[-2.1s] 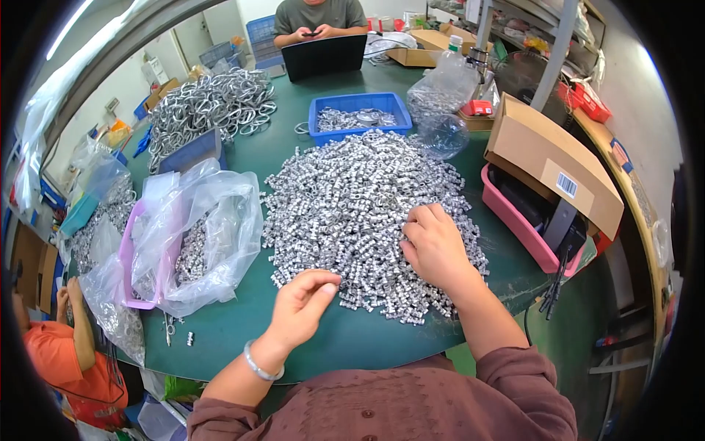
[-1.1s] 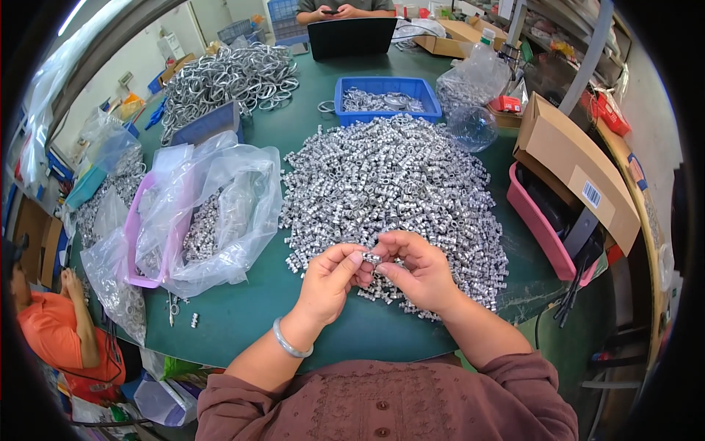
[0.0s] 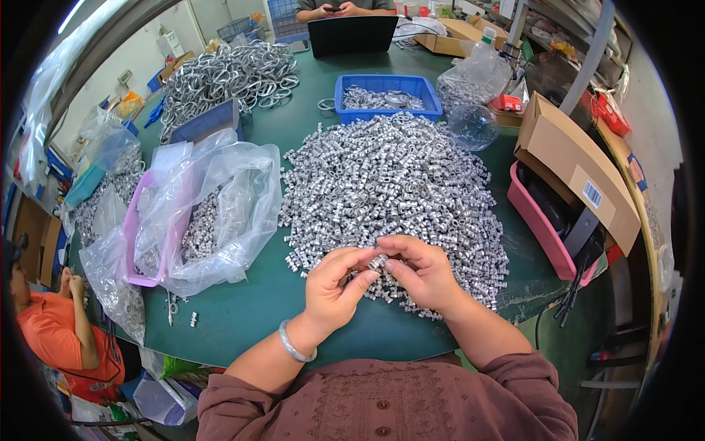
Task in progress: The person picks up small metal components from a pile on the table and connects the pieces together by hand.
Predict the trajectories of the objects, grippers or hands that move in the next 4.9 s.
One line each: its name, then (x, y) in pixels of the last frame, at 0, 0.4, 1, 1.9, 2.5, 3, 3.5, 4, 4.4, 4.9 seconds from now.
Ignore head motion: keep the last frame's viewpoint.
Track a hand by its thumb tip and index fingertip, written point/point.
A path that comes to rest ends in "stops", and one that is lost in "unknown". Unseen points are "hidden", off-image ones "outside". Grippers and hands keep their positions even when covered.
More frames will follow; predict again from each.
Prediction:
small silver metal sleeve: (377, 263) (351, 258) hidden hidden hidden hidden hidden hidden hidden hidden
small silver metal sleeve: hidden hidden hidden (371, 256) (373, 257) (366, 257) (352, 258) (347, 262) (354, 275) hidden
left hand: (373, 273)/(373, 253) (354, 256)/(355, 249) (343, 250)/(353, 254) (361, 263)/(361, 261) (368, 269)/(364, 259) (351, 253)/(363, 257) (340, 248)/(355, 240) (343, 251)/(348, 240) (352, 254)/(366, 257) (349, 253)/(361, 261)
right hand: (388, 264)/(381, 241) (404, 246)/(399, 227) (413, 210)/(405, 205) (388, 255)/(379, 247) (386, 256)/(378, 248) (383, 263)/(379, 255) (406, 210)/(403, 203) (393, 202)/(388, 201) (385, 232)/(379, 231) (383, 242)/(376, 242)

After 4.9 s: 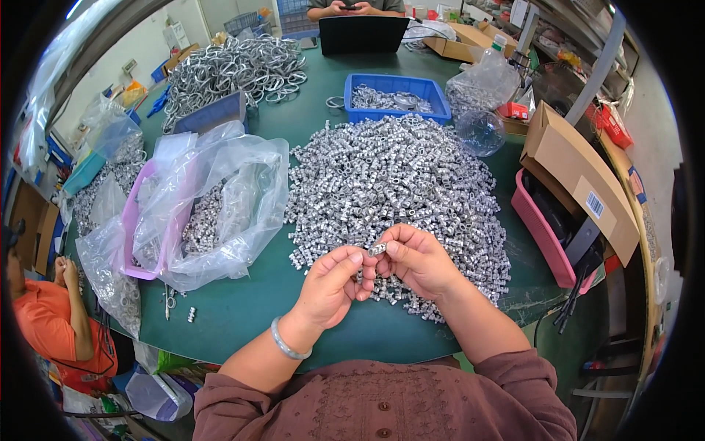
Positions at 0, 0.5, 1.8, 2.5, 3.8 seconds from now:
small silver metal sleeve: (377, 249) (372, 252) (348, 270) hidden hidden
small silver metal sleeve: hidden hidden (376, 244) (373, 256) (343, 267)
left hand: (356, 252)/(368, 261) (353, 249)/(365, 259) (350, 247)/(358, 244) (361, 255)/(366, 253) (341, 246)/(344, 239)
right hand: (391, 242)/(384, 242) (384, 251)/(380, 249) (393, 246)/(390, 240) (384, 259)/(381, 253) (395, 249)/(387, 247)

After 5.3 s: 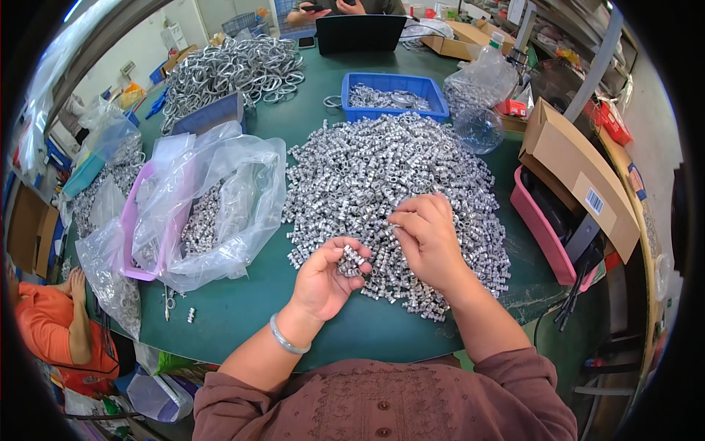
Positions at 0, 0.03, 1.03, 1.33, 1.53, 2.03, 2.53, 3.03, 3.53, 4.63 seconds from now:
handful of silver metal sleeves: (350, 261) (351, 261) (346, 275) (347, 275) (348, 275) (350, 276) (343, 259) (208, 201) hidden hidden
small silver metal sleeve: hidden hidden (371, 235) (375, 242) (372, 248) (366, 250) hidden hidden hidden hidden
left hand: (341, 244)/(356, 240) (339, 243)/(355, 238) (351, 247)/(362, 246) (355, 253)/(365, 244) (355, 253)/(363, 244) (353, 247)/(367, 245) (335, 241)/(348, 242) (219, 191)/(221, 188) (231, 221)/(231, 213) (312, 226)/(313, 214)
right hand: (399, 233)/(393, 226) (400, 229)/(395, 221) (382, 240)/(380, 231) (384, 248)/(381, 237) (383, 253)/(381, 241) (378, 255)/(373, 246) (384, 251)/(381, 241) (376, 213)/(379, 181) (405, 227)/(395, 221) (422, 218)/(417, 186)

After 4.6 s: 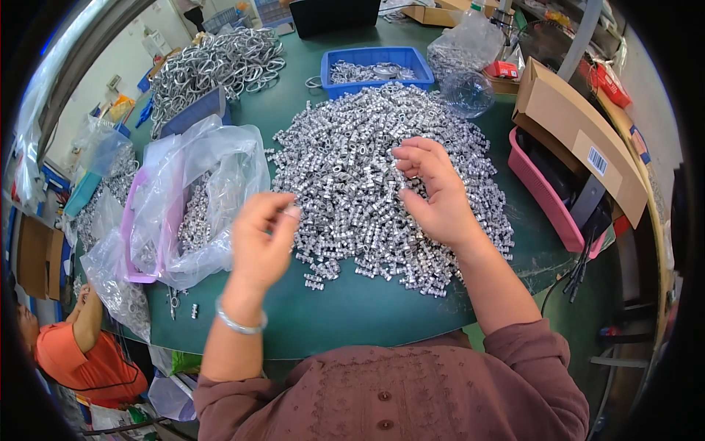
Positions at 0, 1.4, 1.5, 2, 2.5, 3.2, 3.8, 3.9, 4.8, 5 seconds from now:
small silver metal sleeve: hidden (364, 218) (365, 217) (365, 221) (364, 221) (359, 227) (336, 233) (333, 236) (344, 249) (346, 252)
left hand: (293, 211)/(293, 200) (350, 217)/(357, 231) (350, 220)/(359, 231) (349, 224)/(359, 231) (348, 224)/(358, 230) (346, 220)/(355, 239) (325, 215)/(339, 210) (328, 217)/(340, 214) (350, 223)/(358, 228) (347, 223)/(357, 224)
right hand: (407, 191)/(396, 157) (378, 215)/(368, 195) (377, 217)/(367, 199) (376, 225)/(365, 197) (379, 224)/(368, 194) (378, 229)/(363, 203) (396, 207)/(392, 188) (391, 208)/(389, 188) (376, 229)/(359, 193) (376, 228)/(363, 189)

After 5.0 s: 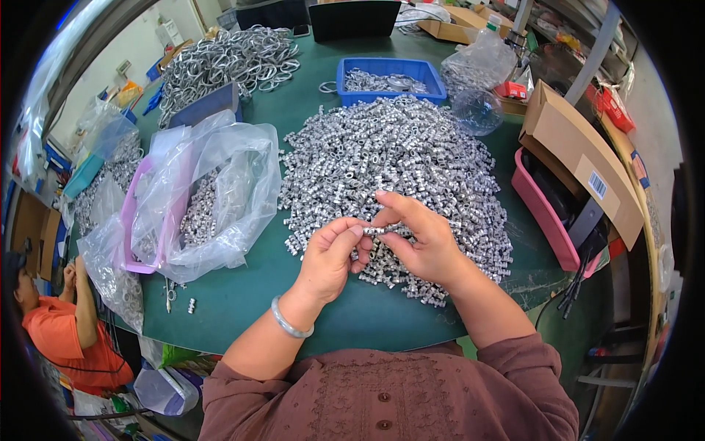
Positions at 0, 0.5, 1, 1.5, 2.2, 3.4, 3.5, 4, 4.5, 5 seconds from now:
small silver metal sleeve: (373, 230) (371, 235) (368, 234) (354, 225) hidden hidden hidden hidden hidden hidden
small silver metal sleeve: hidden hidden hidden hidden hidden (378, 232) (377, 232) (373, 236) (367, 243) hidden
left hand: (358, 226)/(368, 228) (358, 229)/(372, 230) (358, 230)/(373, 232) (335, 216)/(349, 219) (352, 227)/(360, 223) (363, 231)/(370, 231) (363, 230)/(370, 232) (365, 234)/(380, 230) (355, 232)/(371, 224) (368, 238)/(378, 232)
right hand: (387, 234)/(379, 195) (384, 236)/(377, 198) (380, 241)/(374, 225) (420, 207)/(416, 201) (418, 235)/(417, 231) (393, 237)/(389, 223) (393, 237)/(389, 219) (387, 243)/(381, 217) (433, 178)/(430, 162) (416, 202)/(410, 193)

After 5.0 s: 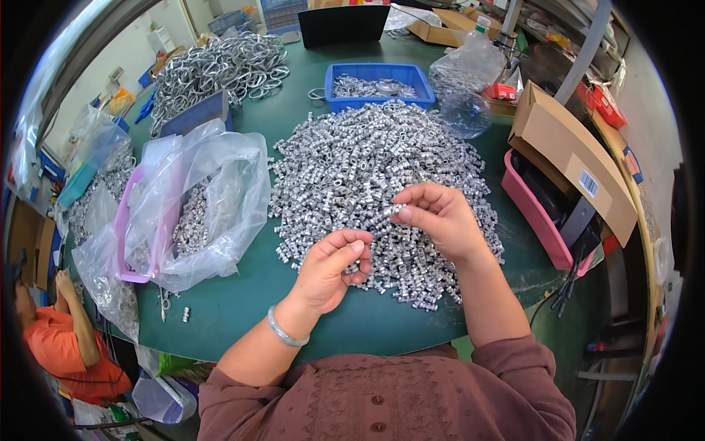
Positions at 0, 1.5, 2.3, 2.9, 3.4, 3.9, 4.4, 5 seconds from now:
small silver metal sleeve: (391, 211) (363, 243) hidden hidden hidden hidden hidden hidden
left hand: (358, 244)/(368, 239) (353, 238)/(365, 235) (347, 237)/(358, 236) (361, 243)/(362, 249) (350, 234)/(359, 246) (350, 237)/(363, 245) (349, 238)/(363, 243) (341, 231)/(353, 224)
right hand: (405, 207)/(399, 199) (378, 254)/(366, 239) (402, 198)/(396, 180) (377, 248)/(360, 207) (374, 249)/(363, 202) (372, 250)/(364, 212) (375, 257)/(366, 240) (384, 192)/(391, 186)

